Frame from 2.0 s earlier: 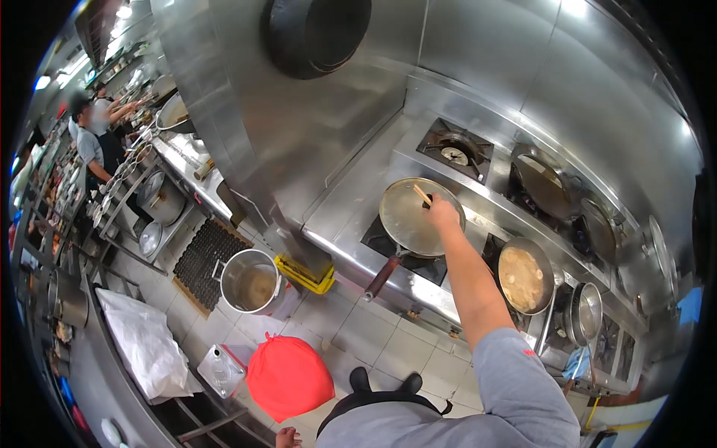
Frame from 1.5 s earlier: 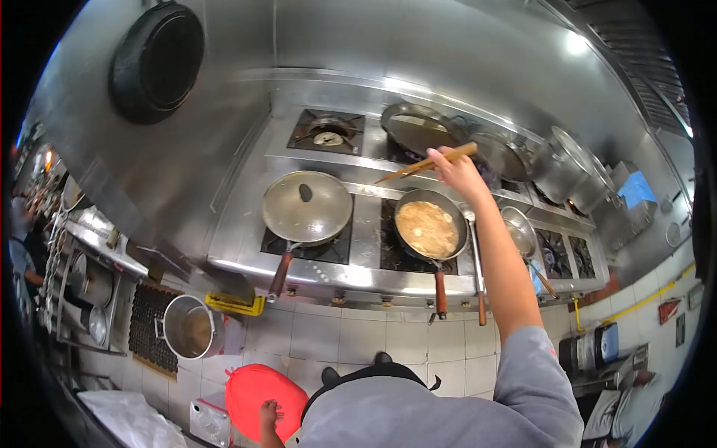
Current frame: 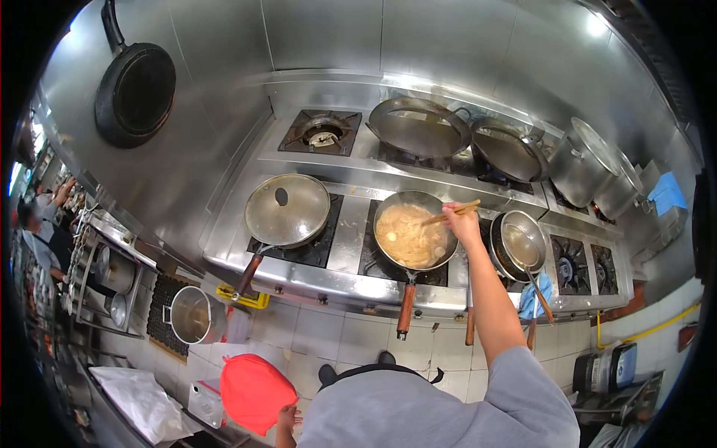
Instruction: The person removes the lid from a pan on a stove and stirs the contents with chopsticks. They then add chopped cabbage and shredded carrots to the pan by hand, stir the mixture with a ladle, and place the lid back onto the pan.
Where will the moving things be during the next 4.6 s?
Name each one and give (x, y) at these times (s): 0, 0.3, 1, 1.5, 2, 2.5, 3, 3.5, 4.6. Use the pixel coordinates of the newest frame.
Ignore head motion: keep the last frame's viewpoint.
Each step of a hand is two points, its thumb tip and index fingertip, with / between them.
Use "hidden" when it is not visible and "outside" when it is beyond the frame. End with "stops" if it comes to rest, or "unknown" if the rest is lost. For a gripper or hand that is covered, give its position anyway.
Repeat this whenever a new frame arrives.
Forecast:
long wooden chopsticks: (449, 214) (430, 220) (430, 217) (429, 210) (444, 214) (427, 230) (442, 231) (442, 216) (458, 221)
left hand: (294, 403)/(296, 403) (290, 399)/(292, 398) (286, 398)/(288, 397) (286, 401)/(287, 400) (287, 395)/(288, 393) (287, 398)/(289, 396) (285, 394)/(286, 393) stops
right hand: (446, 207)/(446, 206) (425, 213)/(425, 215) (426, 211)/(425, 213) (427, 200)/(427, 200) (440, 211)/(441, 209) (418, 227)/(418, 226) (441, 223)/(441, 225) (436, 214)/(436, 214) (452, 217)/(453, 216)

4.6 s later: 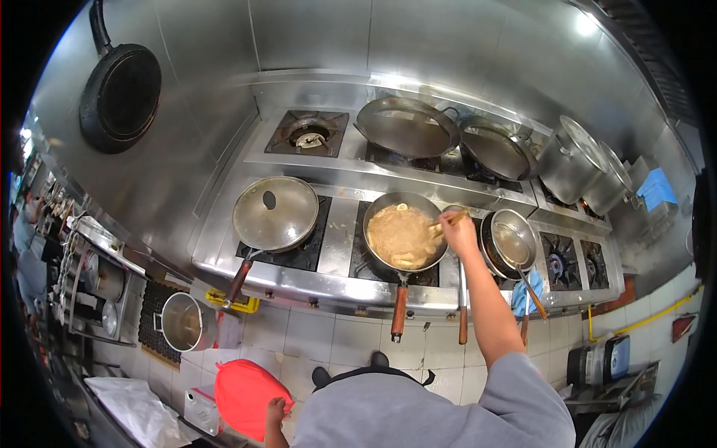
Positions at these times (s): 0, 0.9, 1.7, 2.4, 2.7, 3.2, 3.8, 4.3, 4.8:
long wooden chopsticks: (449, 222) (447, 226) (435, 231) (420, 235) (430, 230) (431, 235) (450, 227) (444, 237) (418, 234)
right hand: (443, 218)/(444, 217) (432, 227)/(435, 226) (426, 231)/(424, 232) (406, 240)/(406, 239) (417, 230)/(417, 230) (417, 239)/(417, 240) (438, 225)/(438, 223) (430, 234)/(430, 232) (403, 238)/(402, 239)

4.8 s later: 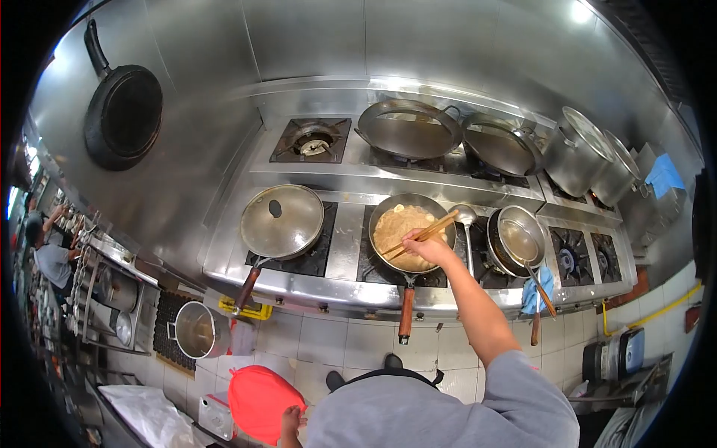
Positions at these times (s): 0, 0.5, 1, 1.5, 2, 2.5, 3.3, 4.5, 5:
long wooden chopsticks: (421, 235) (439, 240) (451, 222) (444, 228) (428, 238) (434, 232) (448, 232) (431, 227) (426, 228)
right hand: (407, 240)/(406, 241) (424, 244)/(423, 244) (439, 222)/(438, 222) (434, 229)/(434, 227) (418, 239)/(416, 237) (423, 237)/(421, 235) (436, 235)/(435, 234) (419, 232)/(418, 230) (414, 231)/(413, 230)

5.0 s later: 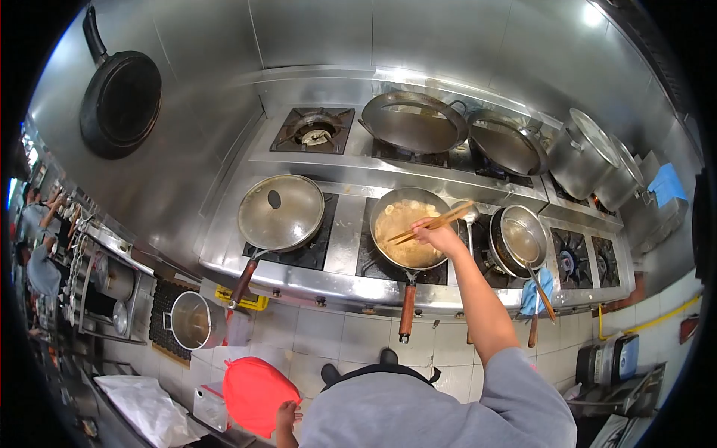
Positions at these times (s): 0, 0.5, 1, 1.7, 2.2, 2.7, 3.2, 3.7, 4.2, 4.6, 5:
long wooden chopsticks: (429, 225) (443, 218) (448, 237) (423, 216) (411, 218) (451, 231) (436, 241) (424, 217) (466, 234) (462, 228) (437, 217)
right hand: (417, 227)/(415, 227) (430, 221)/(428, 219) (438, 236)/(440, 234) (412, 215)/(412, 213) (402, 216)/(401, 213) (442, 232)/(441, 230) (426, 240)/(425, 238) (410, 217)/(408, 216) (454, 235)/(453, 232) (444, 229)/(443, 226) (427, 216)/(426, 214)

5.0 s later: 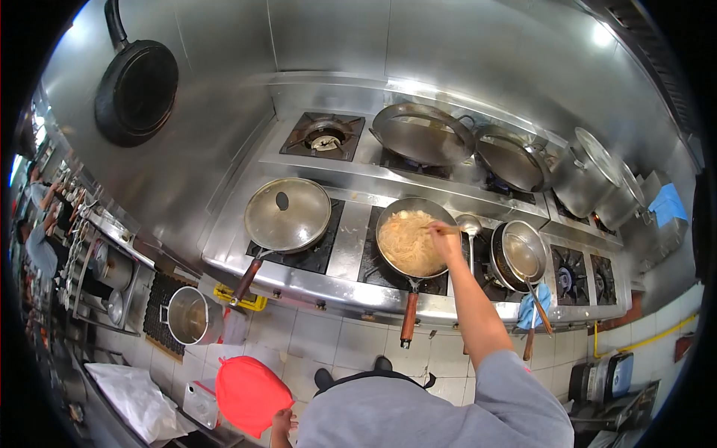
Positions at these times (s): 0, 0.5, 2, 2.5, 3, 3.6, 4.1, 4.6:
long wooden chopsticks: (441, 228) (456, 257) (448, 258) (439, 249) (453, 219) (444, 234) (465, 242) (442, 232)
right hand: (431, 227)/(431, 225) (444, 256)/(443, 256) (433, 259)/(431, 259) (422, 249)/(420, 248) (444, 215)/(444, 215) (430, 236)/(429, 236) (451, 240)/(451, 240) (429, 231)/(429, 228)

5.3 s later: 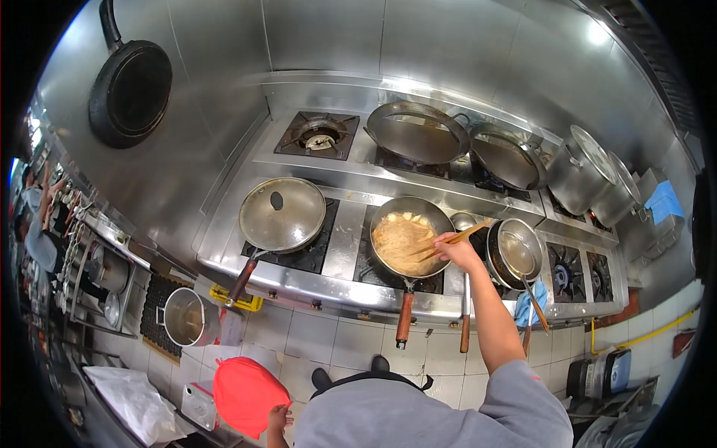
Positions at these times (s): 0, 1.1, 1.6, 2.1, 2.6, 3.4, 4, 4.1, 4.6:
long wooden chopsticks: (450, 241) (437, 250) (448, 237) (428, 225) (453, 248) (438, 227) (445, 255) (446, 244) (435, 230)
right hand: (437, 240)/(436, 240) (424, 251)/(422, 249) (435, 240)/(434, 238) (423, 224)/(422, 220) (440, 255)/(438, 255) (429, 225)/(429, 222) (434, 255)/(433, 254) (426, 246)/(426, 246) (423, 230)/(422, 227)

